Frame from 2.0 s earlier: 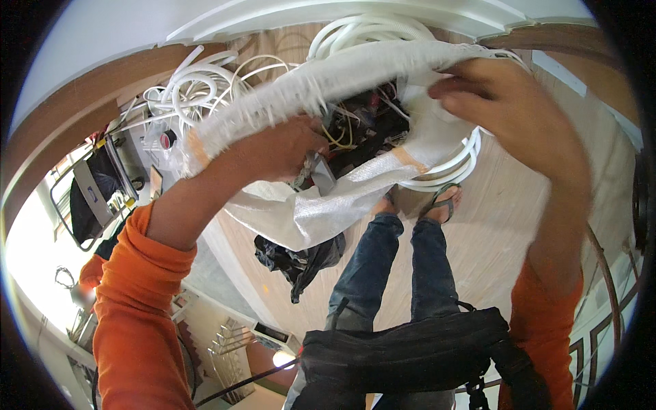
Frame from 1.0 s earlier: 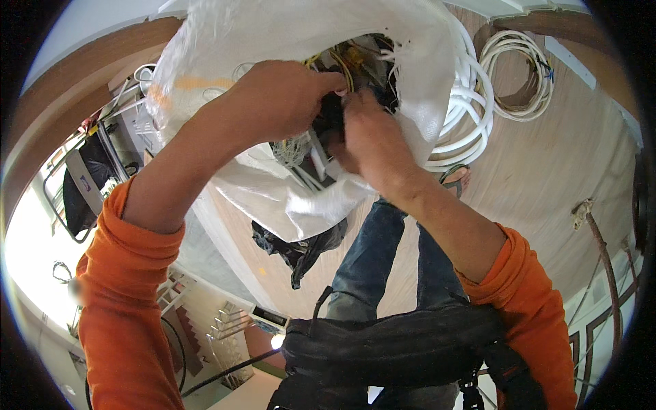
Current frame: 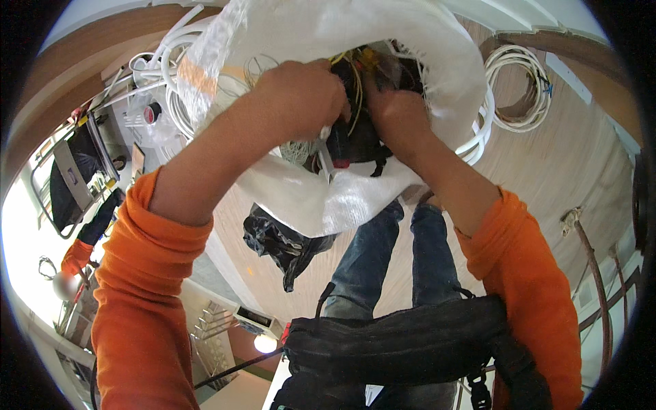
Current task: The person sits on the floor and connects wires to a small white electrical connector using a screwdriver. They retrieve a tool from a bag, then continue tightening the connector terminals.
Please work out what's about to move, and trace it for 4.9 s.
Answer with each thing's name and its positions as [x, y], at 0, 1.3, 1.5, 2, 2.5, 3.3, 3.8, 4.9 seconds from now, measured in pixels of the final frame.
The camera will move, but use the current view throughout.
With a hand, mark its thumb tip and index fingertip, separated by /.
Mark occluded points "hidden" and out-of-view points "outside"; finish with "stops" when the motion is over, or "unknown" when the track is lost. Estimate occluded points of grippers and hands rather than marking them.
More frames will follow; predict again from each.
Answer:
white woven sack: [333, 108] [356, 107] [355, 117] [354, 113] [364, 100] [348, 89] [348, 89] hidden
thin orange screwdriver: hidden hidden hidden hidden hidden outside outside [206, 365]
left hand: [313, 114]/[339, 113] [329, 112]/[349, 113] [328, 118]/[345, 119] [332, 125]/[349, 123] [335, 124]/[348, 126] outside outside [231, 377]/[232, 374]
right hand: [378, 106]/[372, 92] [378, 96]/[383, 100] [367, 103]/[371, 104] [367, 87]/[373, 79] [368, 68]/[384, 68] outside outside [204, 365]/[207, 365]

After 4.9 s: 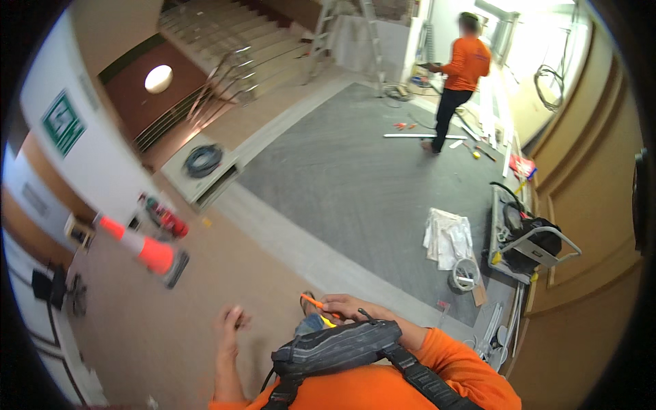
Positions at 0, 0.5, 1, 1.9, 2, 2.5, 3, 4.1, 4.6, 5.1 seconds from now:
thin orange screwdriver: [316, 303] hidden hidden [416, 116] [425, 114] [426, 121] [426, 114] [420, 112] stops
left hand: [241, 308]/[246, 312] [300, 217]/[297, 220] [323, 147]/[319, 151] [383, 90]/[380, 92] [391, 97]/[388, 99] [414, 120]/[417, 116] stops
right hand: [324, 307]/[322, 317] [371, 222]/[371, 228] [376, 176]/[375, 178] [413, 113]/[412, 117] [421, 112]/[421, 115] [424, 121]/[423, 122] [428, 114]/[428, 114] [421, 112]/[422, 112] stops

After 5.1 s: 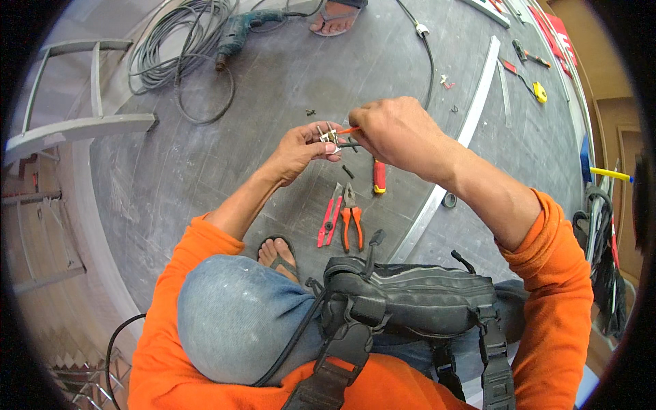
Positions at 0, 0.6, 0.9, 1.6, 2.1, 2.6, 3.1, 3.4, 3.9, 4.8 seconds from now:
thin orange screwdriver: [350, 130] [344, 129] [341, 125] [334, 117] [347, 119] [344, 122] [357, 120] [349, 119] [337, 118] [338, 115]
white plug connector on black cable: [329, 138] [329, 135] [324, 127] [318, 120] [321, 120] [329, 124] [329, 126] [330, 128] [322, 115] [326, 117]
left hand: [335, 147]/[340, 129] [336, 141]/[339, 128] [331, 135]/[334, 121] [327, 128]/[330, 111] [330, 126]/[333, 111] [338, 132]/[342, 118] [337, 131]/[343, 120] [338, 135]/[343, 123] [333, 123]/[338, 108] [336, 125]/[341, 110]
right hand: [369, 136]/[369, 129] [358, 137]/[363, 130] [350, 133]/[353, 124] [349, 130]/[359, 125] [371, 127]/[364, 117] [372, 130]/[355, 117] [367, 135]/[353, 123] [366, 137]/[351, 125] [365, 126]/[348, 113] [366, 121]/[353, 113]

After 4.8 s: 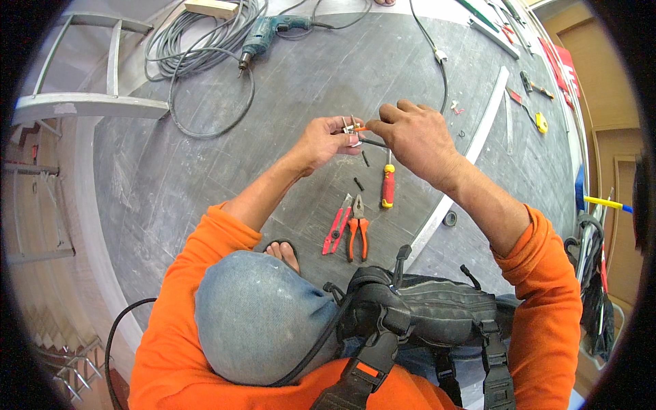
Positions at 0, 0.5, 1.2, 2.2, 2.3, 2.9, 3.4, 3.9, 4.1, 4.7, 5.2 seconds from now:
thin orange screwdriver: [362, 128] [354, 132] [355, 127] [375, 113] [372, 115] [363, 112] [356, 126] [353, 134] [349, 135] [375, 147] [341, 116]
white plug connector on black cable: [351, 129] [347, 130] [348, 127] [327, 111] [329, 111] [327, 115] [326, 129] [325, 141] [319, 141] [271, 144] [288, 160]
left hand: [355, 138]/[360, 124] [350, 139]/[358, 126] [352, 135]/[357, 123] [334, 117]/[338, 101] [334, 116]/[337, 99] [335, 126]/[328, 104] [337, 137]/[330, 117] [334, 141]/[333, 137] [331, 142]/[329, 143] [274, 143]/[274, 140] [295, 158]/[294, 155]
right hand: [388, 137]/[376, 129] [376, 144]/[369, 131] [379, 138]/[366, 126] [366, 127]/[370, 120] [365, 126]/[369, 120] [353, 123]/[365, 128] [347, 136]/[361, 137] [347, 145]/[360, 143] [345, 148]/[354, 147] [372, 149]/[375, 142] [333, 125]/[341, 125]

